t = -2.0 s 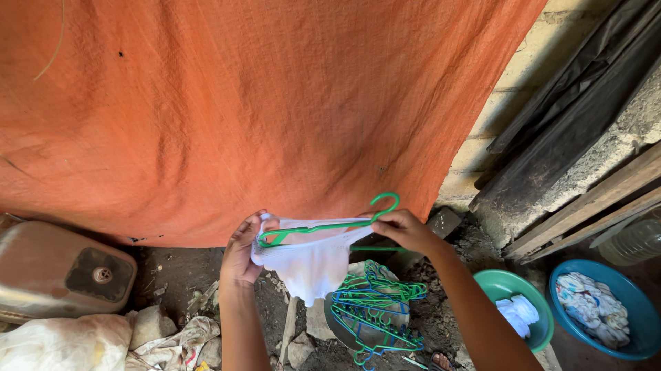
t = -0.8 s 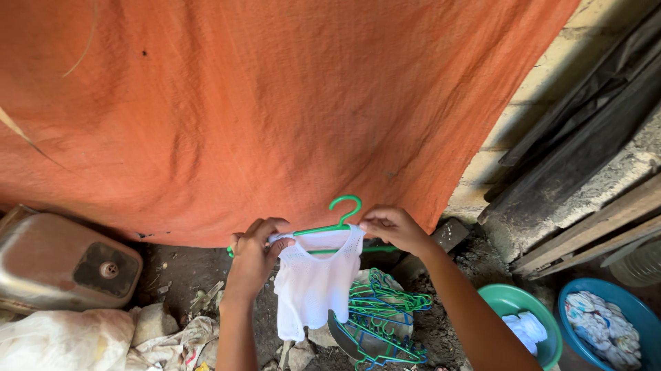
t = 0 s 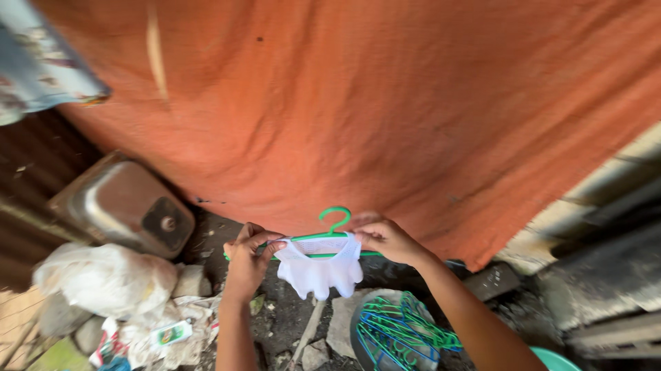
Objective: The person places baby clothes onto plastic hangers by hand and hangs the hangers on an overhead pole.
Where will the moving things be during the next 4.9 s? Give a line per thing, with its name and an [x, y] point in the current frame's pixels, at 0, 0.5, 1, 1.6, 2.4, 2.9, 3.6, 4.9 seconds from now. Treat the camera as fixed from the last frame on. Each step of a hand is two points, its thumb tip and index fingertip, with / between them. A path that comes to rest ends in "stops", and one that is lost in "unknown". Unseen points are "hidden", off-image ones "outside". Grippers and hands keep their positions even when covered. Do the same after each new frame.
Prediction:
green plastic hanger: [322, 239] [279, 250] [252, 243] [204, 270] hidden hidden hidden hidden
white baby tank top: [320, 270] [278, 285] [259, 279] [223, 302] hidden outside outside hidden
left hand: [286, 245]/[282, 237] [236, 263]/[232, 255] [210, 265]/[202, 254] [157, 299]/[143, 294] unknown
right hand: [357, 237]/[349, 231] [315, 244]/[310, 241] [291, 233]/[288, 231] [271, 260]/[251, 249] unknown

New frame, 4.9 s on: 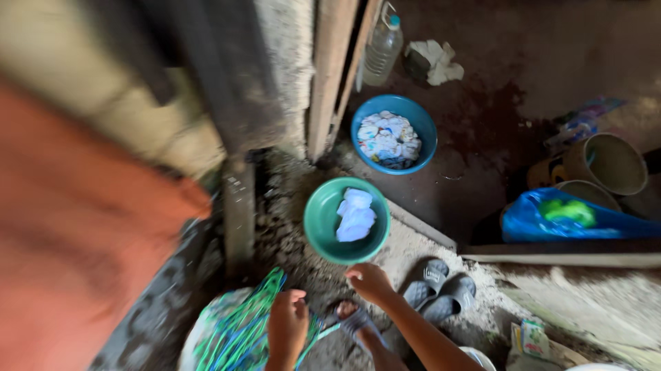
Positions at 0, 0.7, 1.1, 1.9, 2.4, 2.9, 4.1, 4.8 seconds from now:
blue plastic hanger: hidden hidden hidden [250, 329] [268, 325] [216, 364] outside outside
white baby tank top: [351, 229] [351, 229] [331, 254] outside outside outside outside outside
left hand: [301, 299]/[301, 294] [325, 252]/[323, 248] [317, 229]/[321, 232] outside outside/[208, 370] outside outside outside
right hand: [352, 278]/[348, 275] [341, 248]/[344, 229] [339, 252]/[331, 245] [247, 327]/[255, 332] [262, 317]/[263, 322] outside/[206, 362] outside outside

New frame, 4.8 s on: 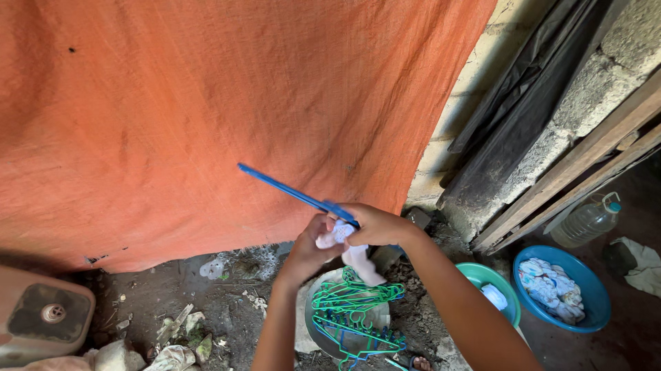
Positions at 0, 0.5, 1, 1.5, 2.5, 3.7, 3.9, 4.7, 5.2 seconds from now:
blue plastic hanger: [315, 203] [350, 198] [346, 220] [372, 164] [258, 188] [293, 199] [298, 214] [317, 230] [327, 228]
white baby tank top: [349, 247] [318, 240] [309, 249] [282, 274] [321, 254] [310, 255] [294, 267] [282, 264] [301, 266]
left hand: [343, 244]/[331, 221] [297, 224]/[285, 214] [288, 228]/[294, 226] [292, 252]/[296, 218] [304, 273]/[283, 220] [313, 256]/[280, 215] [277, 236]/[273, 212] [236, 237]/[227, 225] [263, 232]/[257, 213]
right hand: [348, 244]/[333, 230] [356, 213]/[360, 212] [336, 235]/[339, 224] [368, 191]/[365, 198] [279, 183]/[290, 197] [306, 194]/[316, 207] [320, 214]/[326, 224] [349, 234]/[345, 231] [356, 226]/[350, 223]

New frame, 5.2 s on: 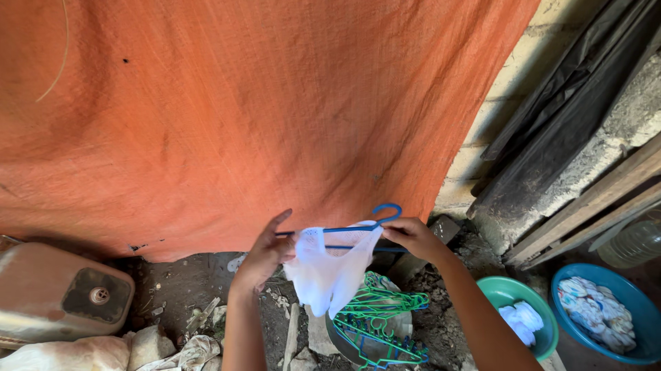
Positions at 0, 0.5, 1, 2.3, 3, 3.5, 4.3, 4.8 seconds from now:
blue plastic hanger: [356, 234] [352, 234] [312, 234] outside hidden hidden hidden hidden
white baby tank top: [328, 270] [337, 263] [308, 270] outside hidden hidden hidden hidden
left hand: [294, 235]/[288, 215] [306, 247]/[301, 237] [268, 246]/[265, 244] outside unknown
right hand: [385, 233]/[379, 230] [375, 225]/[368, 222] [346, 221]/[343, 217] outside unknown

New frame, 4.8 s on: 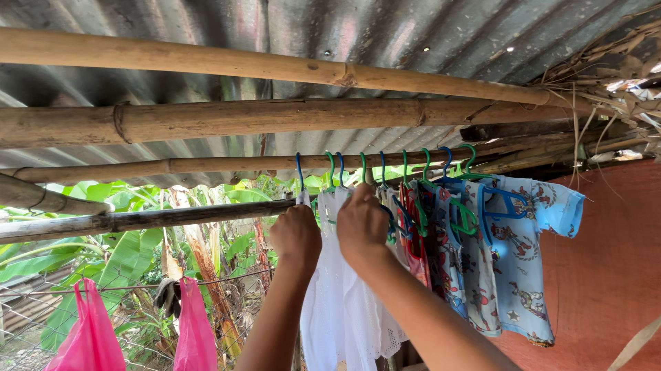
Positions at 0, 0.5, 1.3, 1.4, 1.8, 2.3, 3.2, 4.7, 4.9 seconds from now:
green plastic hanger: [332, 196] [322, 199] [321, 195] [327, 195] [327, 200] [321, 218] hidden hidden hidden
white baby tank top: [346, 299] [337, 301] [326, 299] [336, 304] [344, 308] [334, 317] hidden hidden hidden
blue plastic hanger: [302, 200] [293, 202] [296, 198] [296, 198] [299, 201] [295, 217] hidden hidden hidden
white baby tank top: [318, 309] [312, 315] [307, 318] [307, 318] [311, 321] [303, 307] hidden hidden hidden
left hand: [302, 221]/[304, 224] [301, 224]/[303, 227] [299, 222]/[297, 222] [297, 221]/[295, 221] [299, 222]/[296, 223] [341, 356]/[321, 355] unknown
right hand: [354, 213]/[367, 198] [340, 227]/[337, 226] [339, 228]/[336, 224] [339, 225]/[336, 223] [338, 225]/[336, 224] [378, 355]/[388, 321] unknown

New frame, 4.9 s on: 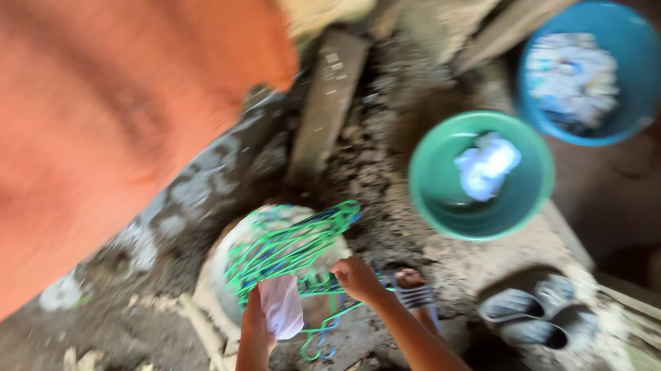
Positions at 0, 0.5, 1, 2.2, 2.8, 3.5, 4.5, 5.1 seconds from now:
white baby tank top: [281, 305] [259, 309] [223, 342] hidden hidden hidden hidden hidden
green plastic hanger: hidden [300, 236] [281, 298] hidden hidden outside hidden hidden
left hand: [258, 284]/[274, 281] [250, 293]/[257, 291] [218, 324]/[242, 305] outside unknown
right hand: [335, 274]/[335, 268] [304, 234]/[303, 230] [290, 310]/[293, 312] unknown

